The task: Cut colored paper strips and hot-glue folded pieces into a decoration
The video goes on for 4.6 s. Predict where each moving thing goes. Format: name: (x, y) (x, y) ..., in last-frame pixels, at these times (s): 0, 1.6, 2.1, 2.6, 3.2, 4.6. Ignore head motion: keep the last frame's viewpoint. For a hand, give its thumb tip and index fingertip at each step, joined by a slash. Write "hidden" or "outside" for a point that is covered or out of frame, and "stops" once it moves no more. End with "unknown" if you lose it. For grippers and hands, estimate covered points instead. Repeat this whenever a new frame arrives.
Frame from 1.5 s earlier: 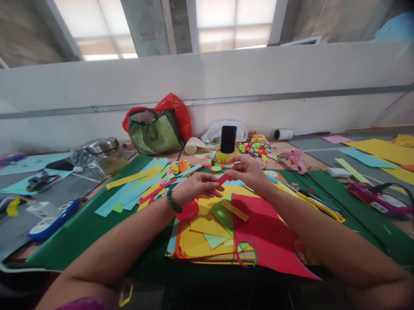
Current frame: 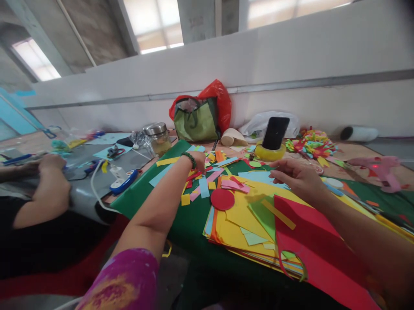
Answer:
red paper strip: hidden hidden (274, 175) (266, 182) (265, 189) (265, 194)
red paper strip: hidden hidden (255, 172) (259, 185) (257, 186) (263, 194)
right hand: (267, 172)/(269, 168) (268, 167)/(266, 171) (274, 162)/(270, 173) (266, 168)/(270, 180) (277, 163)/(285, 158) (275, 168)/(282, 159)

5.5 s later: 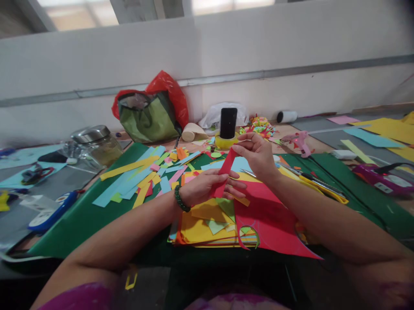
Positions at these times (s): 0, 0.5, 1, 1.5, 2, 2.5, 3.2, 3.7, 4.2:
red paper strip: (225, 172) (227, 167) (226, 171) (206, 153) (130, 117) (150, 150) (134, 155) (120, 159) hidden
red paper strip: (224, 173) (226, 168) (225, 169) (203, 154) (130, 120) (147, 151) (130, 156) (118, 160) hidden
wide red paper rectangle: (148, 189) (148, 189) (148, 189) hidden hidden hidden hidden (123, 172) (122, 183)
left hand: (233, 177)/(238, 179) (223, 190)/(242, 175) (223, 183)/(238, 169) (212, 150)/(217, 154) (137, 119)/(140, 120) (156, 156)/(149, 156) (157, 190)/(152, 184) (127, 169)/(123, 167) unknown
right hand: (230, 147)/(238, 141) (233, 144)/(242, 138) (233, 145)/(242, 138) (235, 147)/(238, 140) (227, 151)/(231, 151) (223, 160)/(226, 159) (223, 162)/(225, 160) (223, 164)/(224, 163) (245, 132)/(247, 132)

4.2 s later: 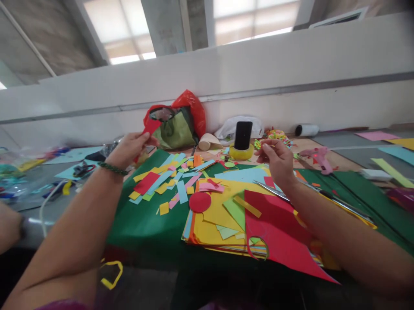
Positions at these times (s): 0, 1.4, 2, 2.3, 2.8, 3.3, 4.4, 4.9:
red paper strip: hidden (235, 190) (255, 210) (265, 213) (253, 212) (255, 216) (258, 215) (259, 215)
red paper strip: hidden (207, 170) (194, 179) (189, 184) stops
right hand: (259, 144)/(261, 144) (239, 174)/(242, 169) (276, 211)/(280, 206) (278, 213)/(282, 210) (266, 216)/(259, 210) (270, 216)/(263, 218) stops

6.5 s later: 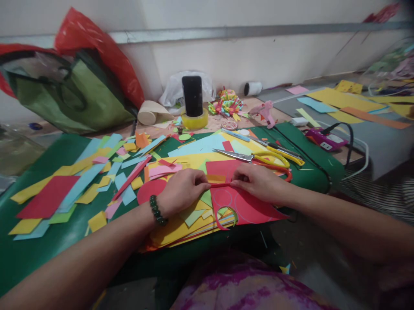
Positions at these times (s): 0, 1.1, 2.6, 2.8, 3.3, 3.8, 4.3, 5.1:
red paper strip: (220, 185) (220, 182) (111, 189) (108, 188) (99, 187) stops
red paper strip: (133, 177) (133, 177) (133, 177) (133, 173) (191, 183) (226, 162) (222, 188) (218, 192)
left hand: (209, 184)/(206, 189) (208, 187)/(208, 187) (123, 182)/(112, 186) (122, 183)/(123, 191) (163, 174)/(167, 177) (214, 169)/(213, 177) (210, 193)/(210, 196) (205, 197)/(202, 205)
right hand: (230, 181)/(233, 183) (233, 178)/(233, 182) (235, 184)/(235, 175) (242, 188)/(238, 182) (240, 176)/(232, 171) (234, 171)/(227, 169) (231, 184)/(228, 186) (233, 183)/(231, 189)

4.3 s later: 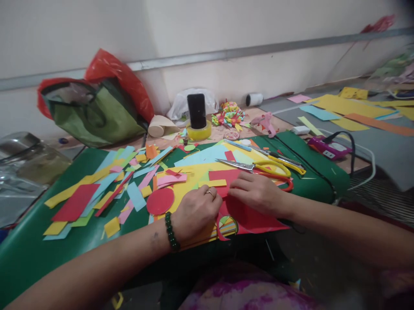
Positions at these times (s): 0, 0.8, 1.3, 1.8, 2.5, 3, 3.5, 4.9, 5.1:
left hand: (213, 201)/(214, 204) (208, 205)/(206, 213) (205, 202)/(202, 211) (203, 201)/(201, 210) (203, 201)/(202, 209) (202, 202)/(203, 210) (201, 205)/(204, 210) (193, 215)/(220, 205) (193, 215)/(220, 204)
right hand: (232, 192)/(230, 194) (235, 192)/(233, 197) (233, 189)/(235, 194) (234, 189)/(236, 193) (235, 188)/(238, 194) (235, 189)/(239, 194) (235, 189)/(239, 195) (237, 188)/(240, 193) (240, 187)/(241, 192)

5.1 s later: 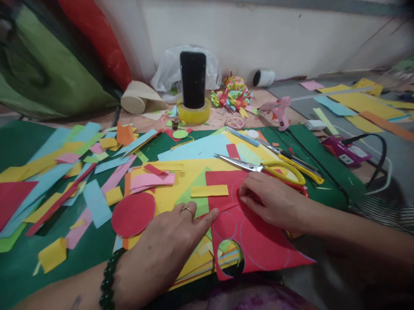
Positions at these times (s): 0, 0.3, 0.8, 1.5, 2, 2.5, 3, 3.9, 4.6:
red paper strip: (227, 207) (228, 206) (224, 207) (217, 210) (221, 208) (221, 209) (227, 199) (212, 205) (237, 195)
left hand: (181, 233)/(216, 215) (181, 236)/(215, 215) (193, 229)/(215, 213) (180, 239)/(194, 220) (180, 239)/(195, 221) (182, 237)/(192, 227) (208, 229)/(216, 207) (170, 232)/(194, 213) (223, 204)/(226, 197)
right hand: (244, 195)/(244, 201) (245, 192)/(246, 198) (245, 201)/(228, 198) (253, 205)/(234, 202) (261, 203)/(245, 198) (255, 210)/(244, 207) (250, 202)/(237, 200) (246, 204)/(225, 197) (290, 162)/(288, 160)

